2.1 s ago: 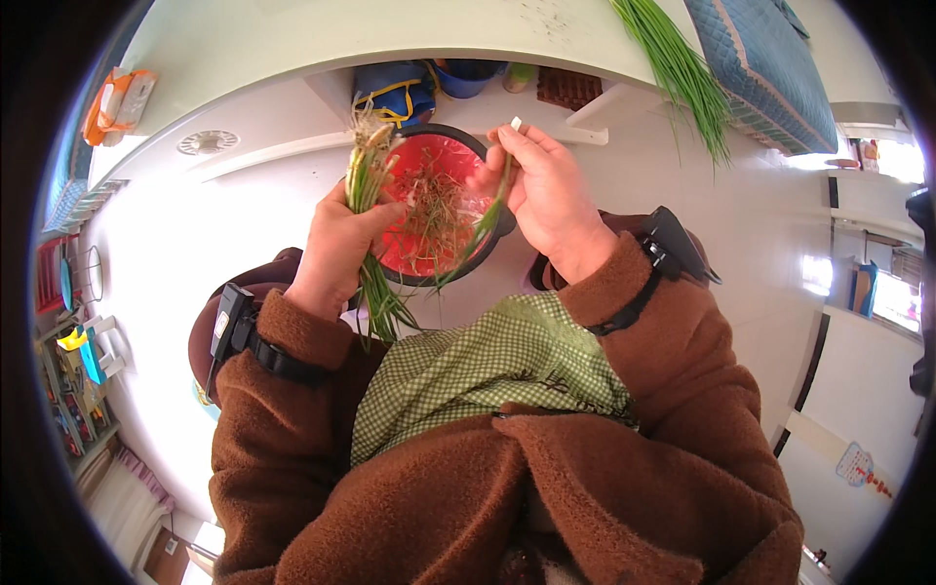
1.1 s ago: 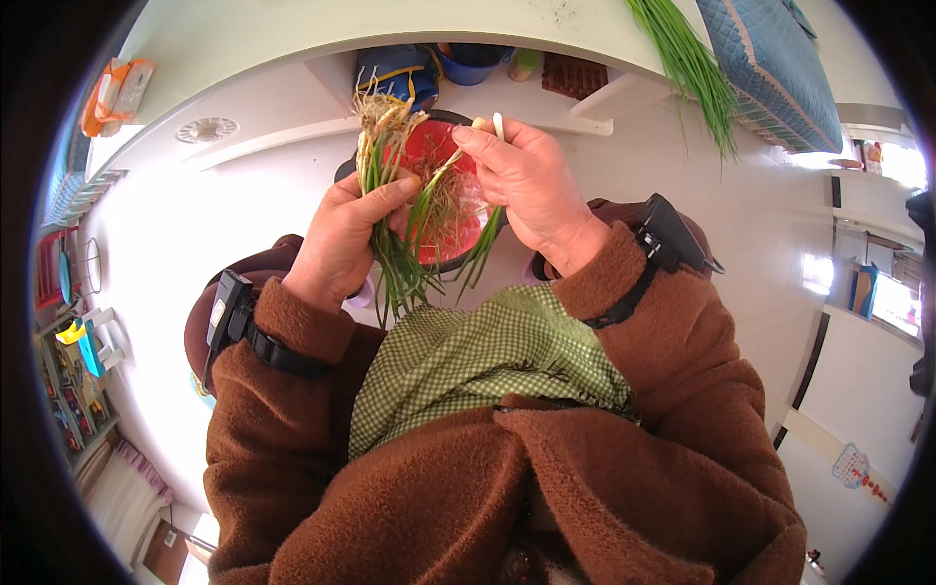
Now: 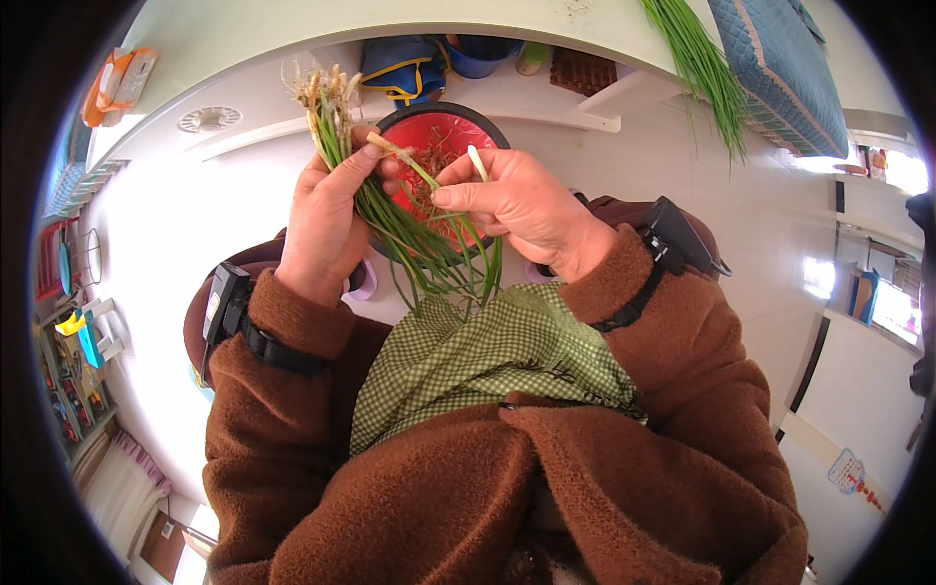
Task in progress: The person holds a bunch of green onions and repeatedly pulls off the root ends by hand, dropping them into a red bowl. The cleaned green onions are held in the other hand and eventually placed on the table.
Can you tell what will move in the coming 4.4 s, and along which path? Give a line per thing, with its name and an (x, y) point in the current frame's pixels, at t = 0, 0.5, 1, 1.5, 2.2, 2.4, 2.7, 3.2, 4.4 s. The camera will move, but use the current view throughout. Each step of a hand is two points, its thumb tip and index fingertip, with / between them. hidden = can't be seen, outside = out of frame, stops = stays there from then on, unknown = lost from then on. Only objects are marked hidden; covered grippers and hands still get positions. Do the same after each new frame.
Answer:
bunch of green onions with roots: (355, 183) (326, 173) (357, 179) (380, 189) (383, 183) (382, 189) (381, 189) (379, 202) (366, 191)
bunch of trimmed green onions: (493, 219) (505, 225) (507, 225) (501, 203) (497, 206) (500, 206) (499, 206) (526, 179) (494, 209)
left hand: (372, 147)/(379, 136) (323, 131)/(327, 118) (383, 144)/(394, 137) (391, 150)/(432, 153) (387, 147)/(421, 138) (408, 162)/(423, 154) (422, 178)/(428, 163) (414, 193)/(423, 177) (403, 159)/(410, 155)
right hand: (441, 192)/(442, 188) (457, 201)/(460, 194) (462, 206)/(457, 192) (462, 158)/(449, 162) (445, 165)/(434, 169) (453, 160)/(438, 164) (451, 161)/(443, 163) (519, 102)/(511, 106) (439, 178)/(437, 184)

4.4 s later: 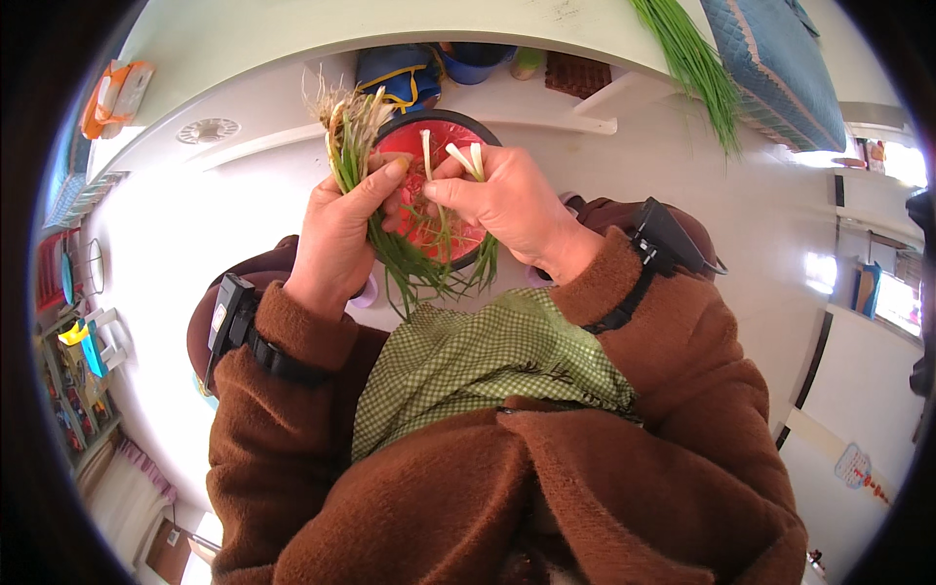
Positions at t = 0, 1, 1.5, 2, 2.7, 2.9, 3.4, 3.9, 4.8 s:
bunch of green onions with roots: (363, 202) (379, 202) (377, 201) (390, 205) (389, 203) (391, 214) (377, 199) (333, 187) (320, 191)
bunch of trimmed green onions: (488, 216) (489, 213) (491, 209) (500, 210) (502, 206) (504, 205) (486, 225) (494, 231) (520, 228)
left hand: (398, 169)/(405, 165) (416, 178)/(425, 178) (408, 171)/(415, 174) (409, 179)/(433, 179) (406, 177)/(423, 170) (413, 183)/(426, 179) (413, 172)/(412, 174) (352, 141)/(355, 143) (337, 142)/(342, 138)
right hand: (433, 187)/(432, 193) (429, 174)/(429, 174) (448, 157)/(439, 162) (466, 149)/(457, 154) (470, 137)/(470, 151) (470, 132)/(469, 147) (423, 199)/(424, 202) (442, 213)/(442, 213) (479, 213)/(487, 216)

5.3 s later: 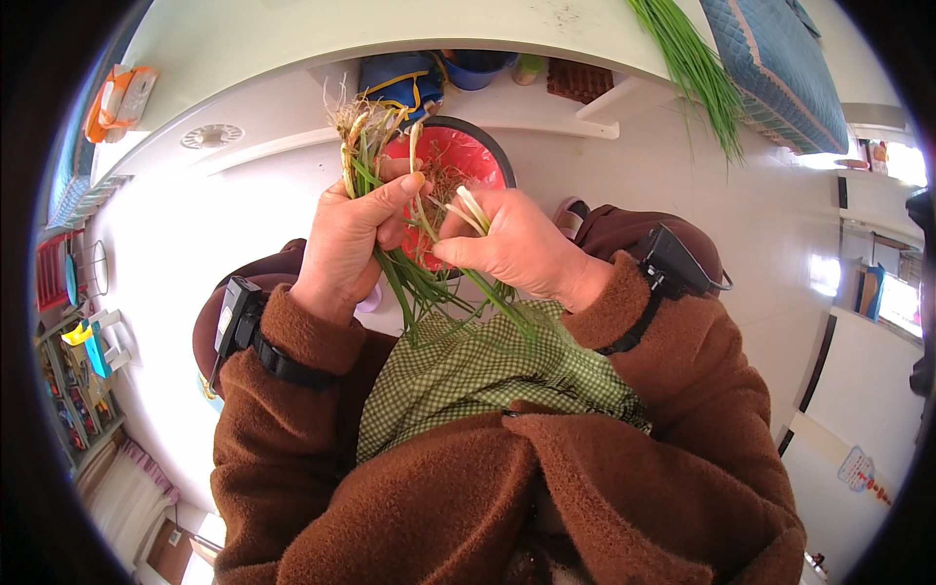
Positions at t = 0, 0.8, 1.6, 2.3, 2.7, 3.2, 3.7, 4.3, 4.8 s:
bunch of green onions with roots: (370, 205) (391, 216) (396, 220) (370, 218) (351, 220) (383, 218) (397, 219) (387, 211) (390, 210)
bunch of trimmed green onions: (494, 252) (504, 216) (497, 230) (516, 226) (535, 216) (500, 223) (497, 230) stops
left hand: (410, 176)/(414, 169) (442, 205)/(436, 196) (435, 196)/(440, 194) (403, 177)/(407, 180) (372, 171)/(391, 179) (415, 197)/(427, 187) (430, 193)/(436, 189) (392, 159)/(424, 169) (407, 173)/(424, 166)
right hand: (441, 243)/(450, 245) (462, 173)/(452, 174) (458, 184)/(467, 201) (487, 172)/(493, 184) (504, 163)/(507, 171) (461, 180)/(450, 183) (446, 190)/(435, 196) (448, 191)/(443, 203) (439, 199)/(434, 203)

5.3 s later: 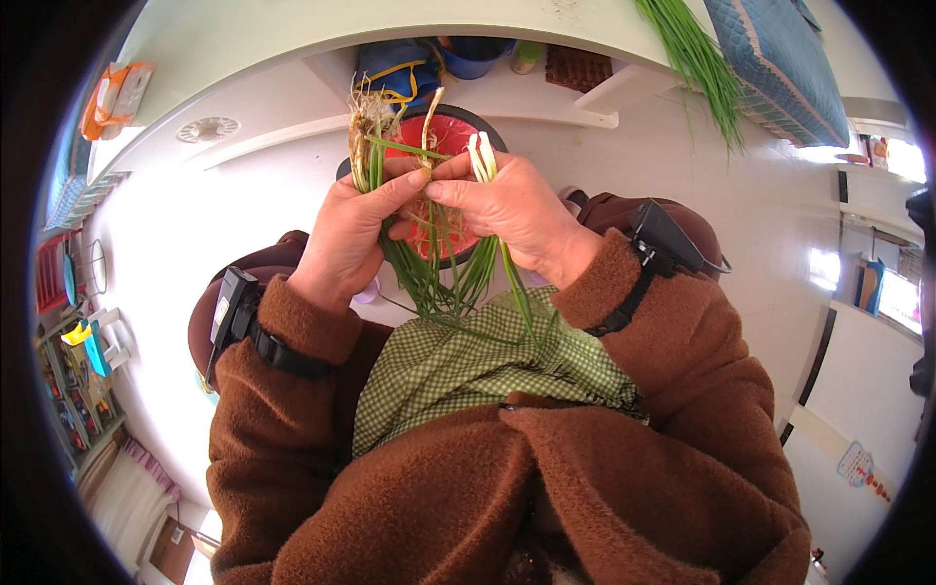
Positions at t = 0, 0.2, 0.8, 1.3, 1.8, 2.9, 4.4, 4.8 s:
bunch of green onions with roots: (374, 197) (371, 199) (371, 201) (351, 199) (373, 208) (357, 219) (356, 199) (354, 199)
bunch of trimmed green onions: (490, 216) (491, 218) (493, 219) (496, 223) (499, 209) (533, 188) (493, 217) (503, 202)
left hand: (414, 175)/(419, 172) (405, 171)/(410, 173) (408, 169)/(410, 179) (378, 157)/(386, 163) (418, 189)/(418, 190) (384, 186)/(403, 187) (402, 178)/(410, 179) (408, 175)/(414, 164)
right hand: (435, 180)/(429, 184) (437, 192)/(434, 197) (436, 199)/(432, 198) (442, 197)/(443, 196) (439, 162)/(439, 159) (488, 120)/(488, 114) (429, 185)/(426, 191) (440, 169)/(430, 173)

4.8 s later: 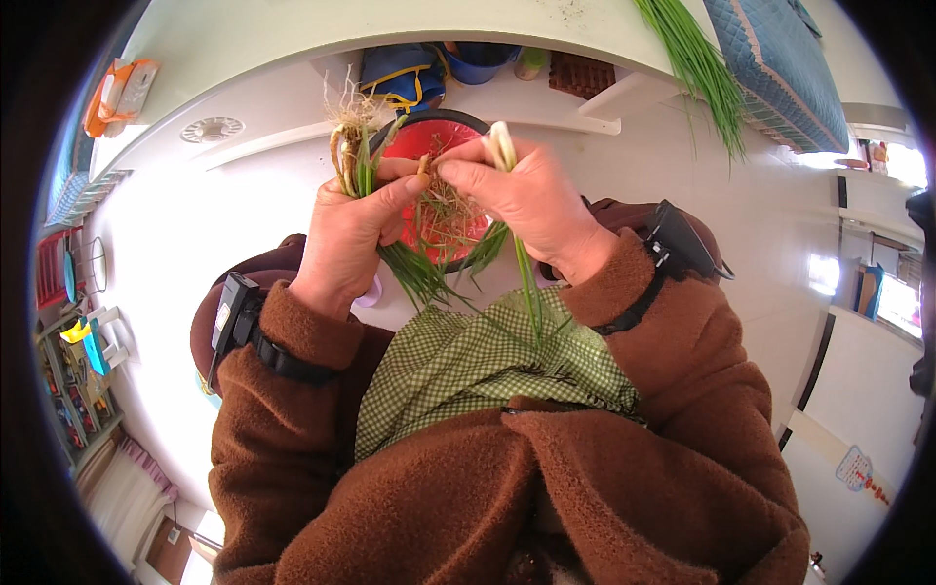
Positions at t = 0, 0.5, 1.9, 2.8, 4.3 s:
bunch of green onions with roots: (361, 202) (370, 202) (388, 209) (380, 203) (350, 191)
left hand: (415, 179)/(421, 169) (429, 190)/(430, 180) (435, 189)/(448, 177) (426, 186)/(430, 183) (387, 159)/(393, 162)
right hand: (448, 174)/(438, 178) (453, 171)/(449, 176) (445, 191)/(442, 196) (447, 190)/(445, 197) (456, 189)/(458, 200)

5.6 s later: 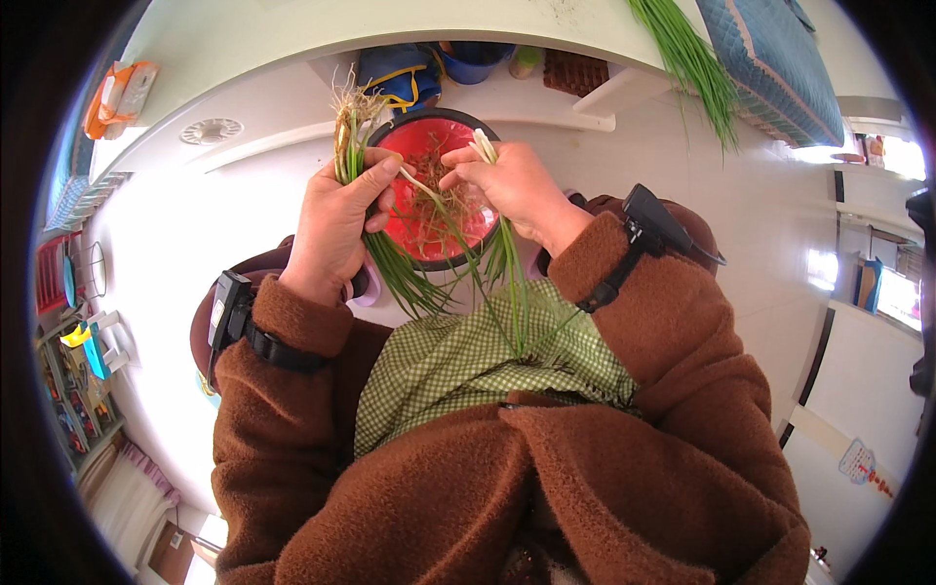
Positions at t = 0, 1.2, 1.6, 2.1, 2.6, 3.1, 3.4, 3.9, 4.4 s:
bunch of green onions with roots: (355, 193) (379, 190) (378, 188) (366, 187) (373, 189) (374, 197) stops
bunch of trimmed green onions: (500, 219) (481, 211) (488, 209) (486, 211) (491, 207) (501, 197) (523, 177) (512, 209) (504, 207)
left hand: (391, 162)/(396, 163) (383, 144)/(425, 140) (404, 155)/(422, 152) (398, 153)/(409, 151) (414, 170)/(421, 172) (417, 173)/(427, 184) (410, 178)/(417, 190) (403, 184)/(410, 184) (415, 189)/(416, 180)
right hand: (449, 166)/(444, 169) (426, 177)/(421, 175) (442, 161)/(430, 167) (430, 178)/(425, 181) (436, 164)/(432, 169) (460, 137)/(459, 150) (496, 109)/(492, 120) (457, 164)/(453, 141) (450, 170)/(449, 173)

